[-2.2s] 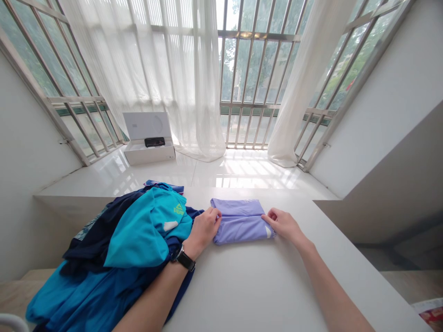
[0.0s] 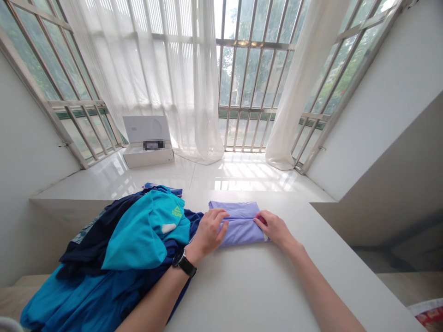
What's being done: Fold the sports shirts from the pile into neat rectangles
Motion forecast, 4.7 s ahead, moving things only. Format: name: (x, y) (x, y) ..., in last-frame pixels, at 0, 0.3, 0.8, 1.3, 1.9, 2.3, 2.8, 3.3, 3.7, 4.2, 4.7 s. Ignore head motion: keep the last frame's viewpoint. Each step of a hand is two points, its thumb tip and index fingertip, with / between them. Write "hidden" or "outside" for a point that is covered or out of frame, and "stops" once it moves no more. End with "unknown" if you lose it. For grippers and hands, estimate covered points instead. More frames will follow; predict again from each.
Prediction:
left hand: (227, 222)/(231, 217) (238, 241)/(241, 225) (238, 244)/(239, 224) (236, 235)/(236, 222) (236, 234)/(231, 233) (239, 245)/(236, 223) (240, 246)/(242, 227) (238, 246)/(240, 225) (238, 245)/(240, 225) (240, 243)/(242, 226) (240, 242)/(242, 226)
right hand: (256, 219)/(256, 222) (255, 216)/(254, 216) (242, 226)/(243, 210) (247, 223)/(250, 220) (252, 226)/(262, 241) (246, 228)/(250, 234) (245, 229)/(249, 235) (252, 251)/(255, 242) (257, 250)/(257, 244) stops

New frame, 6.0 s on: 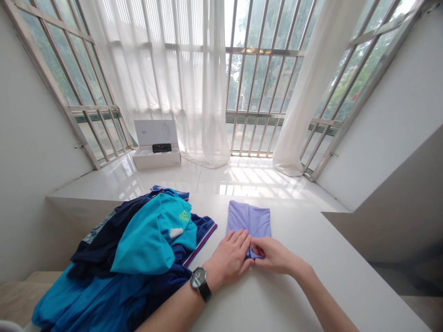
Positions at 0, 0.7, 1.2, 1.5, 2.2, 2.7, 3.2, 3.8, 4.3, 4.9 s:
lavender sports shirt: (249, 230) (249, 230) (249, 230) (250, 231) (251, 246) (251, 242) stops
left hand: (255, 261)/(253, 237) (254, 258)/(255, 239) (256, 263)/(254, 238) (256, 263)/(255, 243) (248, 261)/(243, 256) (245, 247)/(241, 246) (248, 251)/(247, 233) (247, 252)/(245, 230) (247, 251)/(242, 229) (247, 249)/(239, 227)
right hand: (260, 261)/(262, 255) (258, 260)/(261, 260) (259, 260)/(261, 259) (258, 250)/(260, 253) (260, 233)/(261, 236) (261, 223)/(259, 221) (255, 225)/(259, 225) (258, 230)/(264, 232) (255, 228)/(265, 236) (259, 233)/(266, 237)

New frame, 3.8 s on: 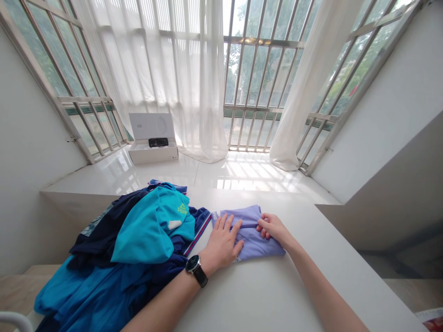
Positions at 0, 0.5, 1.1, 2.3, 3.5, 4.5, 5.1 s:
left hand: (243, 242)/(242, 222) (244, 241)/(239, 221) (243, 240)/(236, 220) (237, 235)/(235, 221) (227, 222)/(227, 215) (230, 230)/(226, 224) (226, 235)/(231, 232)
right hand: (254, 221)/(260, 223) (252, 219)/(261, 227) (256, 224)/(262, 228) (240, 234)/(243, 215) (246, 230)/(237, 225) (242, 233)/(242, 228) (250, 235)/(252, 232)

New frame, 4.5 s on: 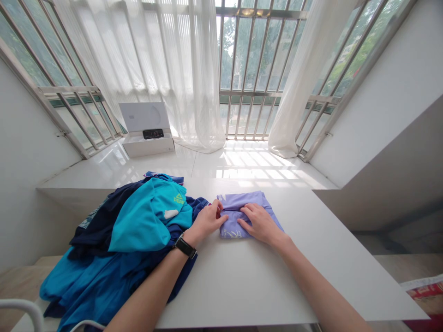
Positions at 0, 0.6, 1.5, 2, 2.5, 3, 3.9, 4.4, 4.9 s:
left hand: (227, 217)/(223, 212) (223, 222)/(228, 219) (225, 218)/(220, 224) (231, 225)/(219, 234) (229, 217)/(222, 219) (229, 220)/(219, 229) (226, 223)/(233, 223) (232, 221)/(231, 223) (229, 217)/(230, 214)
right hand: (239, 220)/(239, 215) (246, 221)/(249, 218) (254, 213)/(263, 222) (255, 213)/(264, 222) (257, 213)/(267, 223) (256, 214)/(267, 223) (267, 218)/(272, 216) (242, 220)/(248, 222) (240, 221)/(248, 224)

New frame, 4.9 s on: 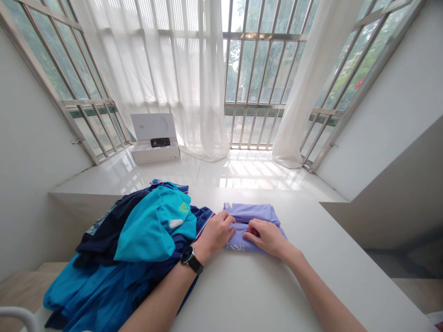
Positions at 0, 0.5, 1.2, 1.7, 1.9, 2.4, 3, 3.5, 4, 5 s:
left hand: (233, 228)/(235, 226) (233, 226)/(232, 210) (234, 228)/(233, 209) (233, 228)/(233, 211) (234, 228)/(234, 215) (235, 227)/(232, 217) (234, 227)/(232, 216) (235, 227)/(233, 217) (233, 226)/(230, 215) (233, 224)/(230, 226)
right hand: (245, 233)/(254, 237) (245, 233)/(253, 237) (245, 233)/(252, 237) (244, 233)/(252, 236) (245, 233)/(253, 236) (251, 222)/(249, 216) (266, 222)/(259, 216) (268, 220)/(263, 223) (268, 224)/(262, 226) (248, 225)/(259, 209)

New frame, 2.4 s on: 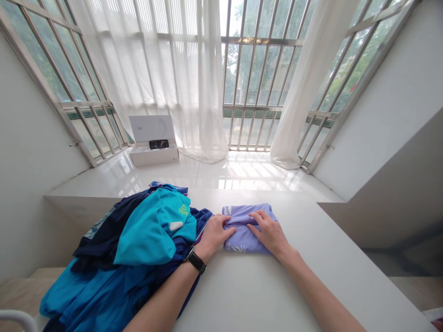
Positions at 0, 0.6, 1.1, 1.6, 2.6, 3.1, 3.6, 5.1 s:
left hand: (235, 228)/(233, 218) (235, 228)/(232, 218) (235, 228)/(233, 219) (233, 227)/(230, 216) (233, 225)/(230, 227) (249, 223)/(245, 211) (247, 221)/(248, 212) (253, 221)/(244, 206)
right hand: (251, 224)/(249, 217) (266, 223)/(259, 217) (267, 221)/(263, 224) (268, 225)/(262, 227) (248, 227)/(259, 211) (251, 225)/(257, 211) (253, 221)/(262, 209) (256, 221)/(257, 209)

